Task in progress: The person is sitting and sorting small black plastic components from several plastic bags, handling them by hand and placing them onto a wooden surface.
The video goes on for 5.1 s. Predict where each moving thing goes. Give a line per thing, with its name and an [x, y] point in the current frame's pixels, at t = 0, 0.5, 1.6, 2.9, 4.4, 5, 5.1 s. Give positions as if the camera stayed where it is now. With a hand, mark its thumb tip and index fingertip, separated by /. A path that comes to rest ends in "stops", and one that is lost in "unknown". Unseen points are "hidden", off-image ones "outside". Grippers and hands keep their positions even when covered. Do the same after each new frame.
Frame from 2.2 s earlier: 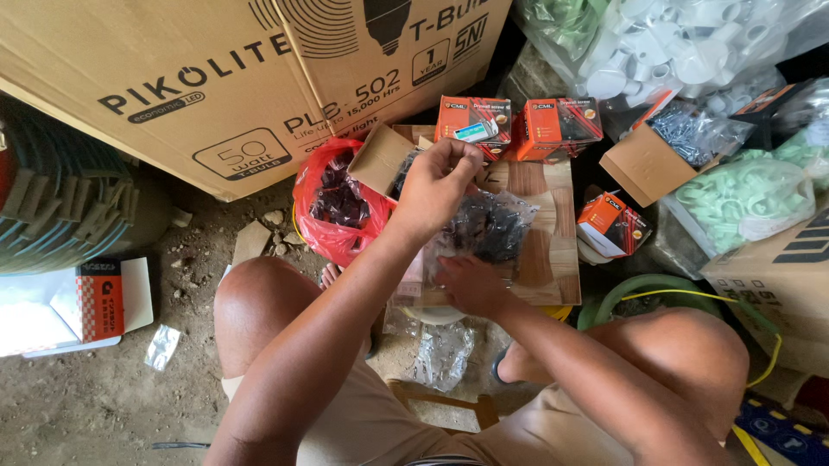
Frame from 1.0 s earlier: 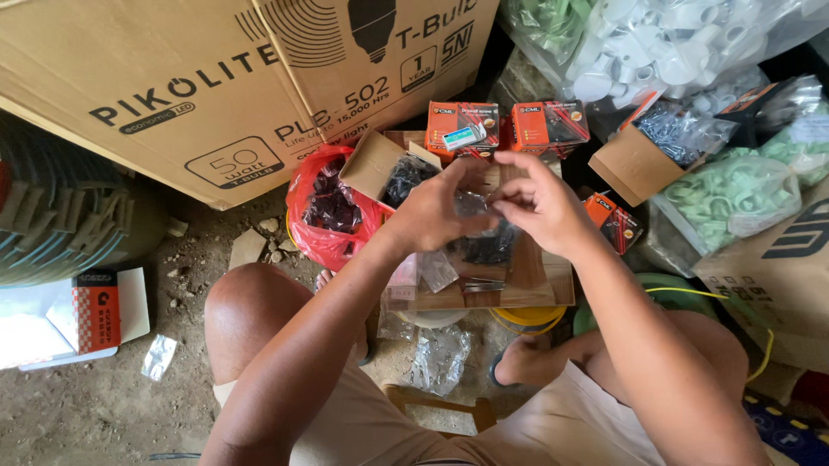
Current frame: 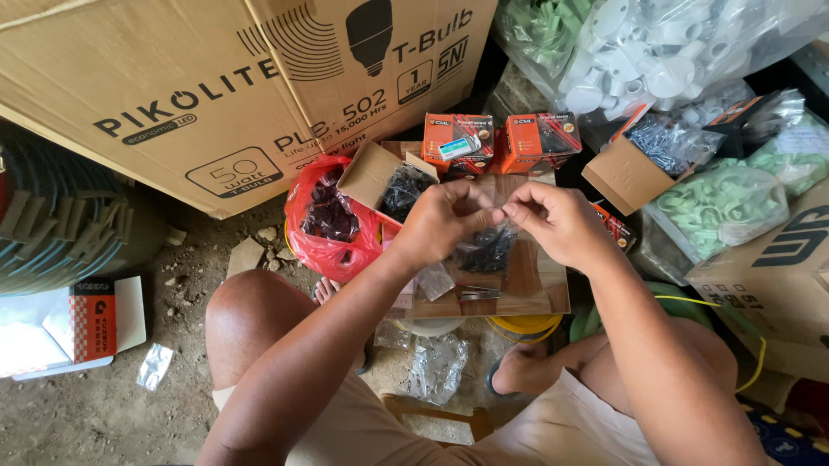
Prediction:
left hand: [503, 219]/[494, 214] [493, 196]/[487, 220] [485, 183]/[484, 181] [480, 190]/[478, 183] [467, 209]/[477, 216] [480, 221]/[478, 214] [483, 224]/[481, 215]
right hand: [511, 208]/[510, 215] [503, 210]/[508, 216] [480, 203]/[476, 215] [468, 217]/[485, 215] [487, 228]/[493, 246] [475, 219]/[478, 238] [471, 219]/[470, 226]

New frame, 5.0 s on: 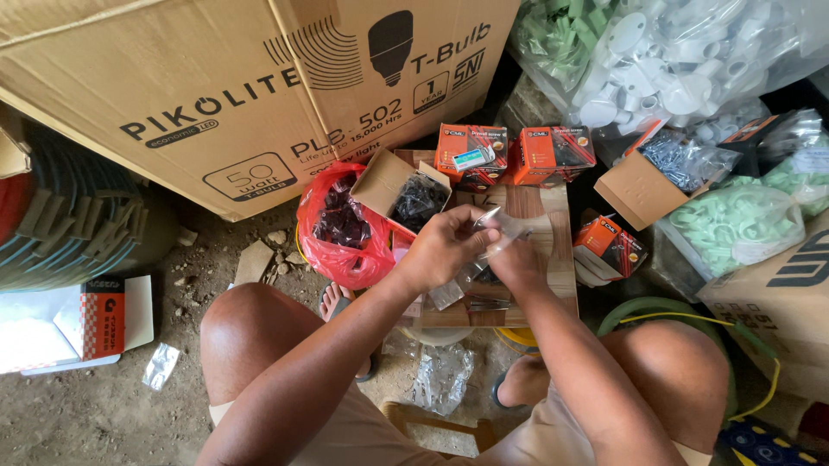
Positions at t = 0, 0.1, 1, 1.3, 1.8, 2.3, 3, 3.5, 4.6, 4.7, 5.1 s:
black screw: hidden hidden hidden hidden [508, 197] [527, 208] [530, 210] [531, 209] [522, 227] stops
left hand: [499, 233]/[497, 225] [501, 236]/[499, 226] [495, 226]/[491, 218] [495, 224]/[492, 219] [495, 225]/[492, 219] [503, 227]/[498, 216] [508, 229]/[502, 216] [513, 231]/[509, 228] [512, 232]/[505, 221] [513, 234]/[507, 223] [517, 240]/[512, 228]
right hand: [492, 230]/[492, 249] [488, 230]/[485, 236] [491, 249]/[487, 245] [493, 249]/[491, 244] [513, 202]/[512, 194] [535, 200]/[539, 195] [541, 201]/[547, 200] [540, 199]/[549, 197] [529, 220]/[530, 215] [533, 220]/[527, 218] [541, 234]/[537, 222]

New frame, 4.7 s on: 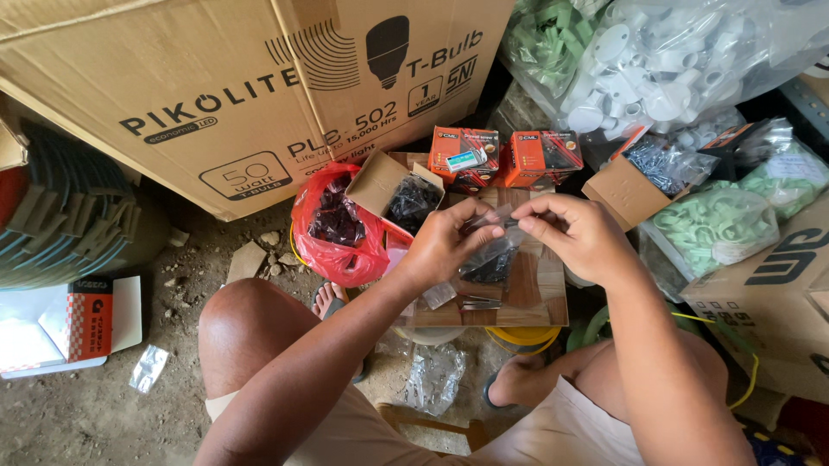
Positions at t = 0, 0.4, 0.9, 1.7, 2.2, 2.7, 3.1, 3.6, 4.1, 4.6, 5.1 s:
small clear plastic pouch: [497, 232] [500, 232] [501, 232] [498, 229] [496, 232] [490, 232] [478, 226] [473, 218] stops
left hand: [503, 232]/[496, 221] [506, 237]/[501, 225] [512, 240]/[510, 227] [503, 237]/[509, 223] [500, 255]/[506, 219] [496, 253]/[501, 239] [489, 249]/[494, 228] [474, 235]/[486, 216] [474, 233]/[484, 217] [471, 233]/[483, 215] [472, 240]/[484, 221]
right hand: [521, 218]/[516, 216] [529, 232]/[525, 220] [522, 224]/[521, 220] [516, 218]/[514, 213] [517, 216]/[514, 212] [505, 228]/[505, 224] [520, 203]/[519, 196] [481, 249]/[479, 255] [478, 236]/[477, 245] [484, 239]/[482, 250] [467, 242]/[470, 247]

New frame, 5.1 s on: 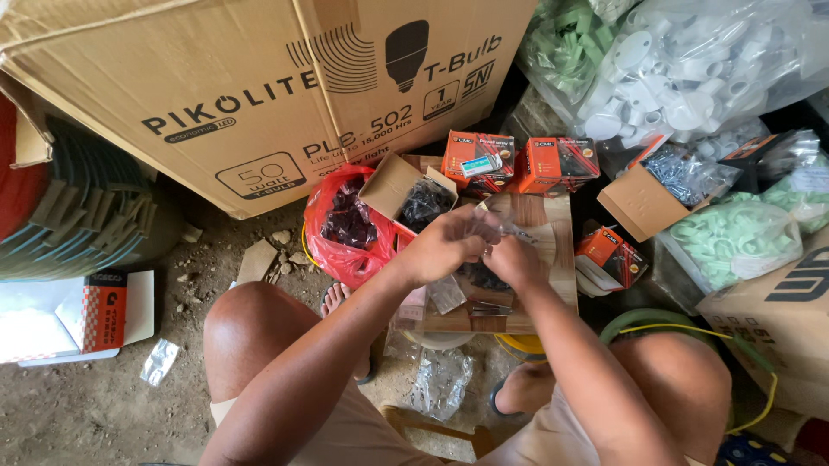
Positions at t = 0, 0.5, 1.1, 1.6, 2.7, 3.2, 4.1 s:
small clear plastic pouch: [487, 223] [491, 236] [501, 237] [480, 232] [474, 229] [478, 229] [484, 220]
clear bag of black screws: [484, 269] [484, 269] [484, 269] [484, 269] [497, 256] [503, 263] [503, 263]
left hand: [488, 246]/[501, 228] [487, 258]/[500, 242] [491, 258]/[505, 245] [474, 255]/[488, 237] [479, 248]/[488, 234] [482, 250]/[493, 236] [479, 235]/[489, 227]
right hand: [481, 247]/[484, 252] [545, 213]/[546, 204] [529, 223]/[521, 223] [519, 227]/[520, 224] [531, 242]/[538, 236] [467, 276]/[464, 260] [498, 253]/[499, 248]

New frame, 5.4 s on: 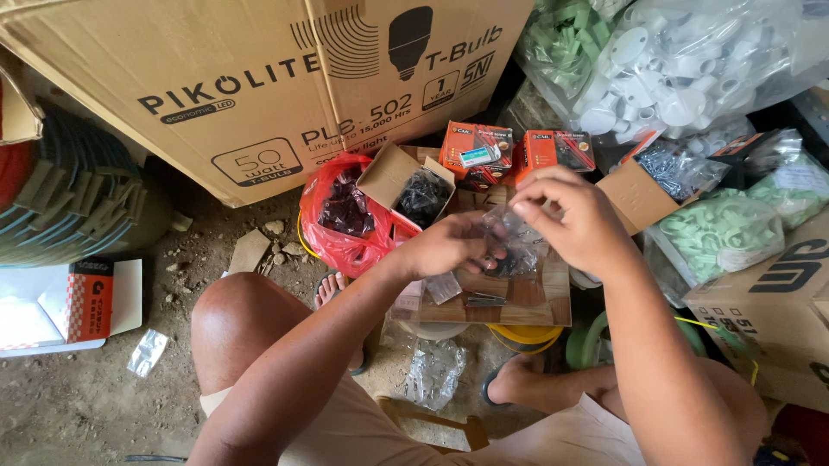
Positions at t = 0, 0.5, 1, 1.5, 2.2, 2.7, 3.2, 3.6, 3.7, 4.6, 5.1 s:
right hand: [516, 207]/[518, 204] [488, 255]/[495, 250] [493, 255]/[495, 255] [498, 244]/[500, 241] [521, 207]/[520, 201] [535, 180]/[529, 179] [486, 251]/[483, 253] [481, 244]/[484, 243] [483, 255]/[486, 250] [521, 217]/[516, 209] [531, 211]/[523, 207]

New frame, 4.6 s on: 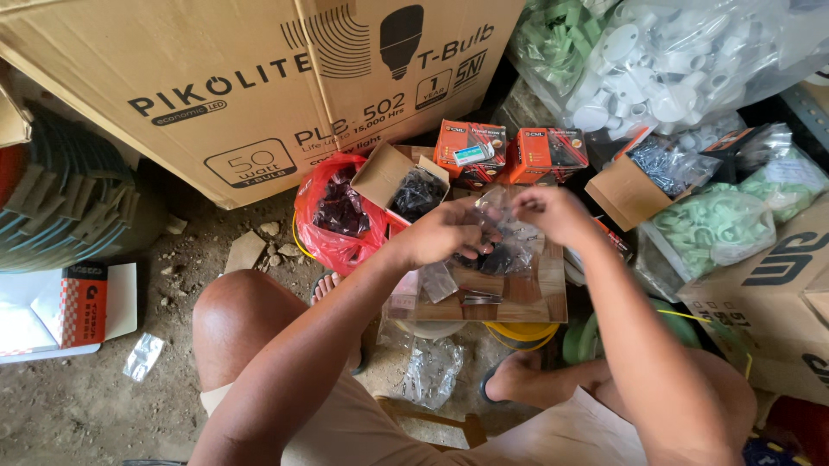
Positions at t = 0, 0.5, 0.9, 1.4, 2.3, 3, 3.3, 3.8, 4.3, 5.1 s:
right hand: [515, 213]/[510, 205] [524, 207]/[517, 203] [526, 203]/[518, 203] [509, 184]/[510, 180] [488, 249]/[493, 247] [478, 248]/[486, 252] [485, 242]/[488, 240] [530, 180]/[524, 176] [510, 198]/[514, 188] [493, 238]/[495, 238]

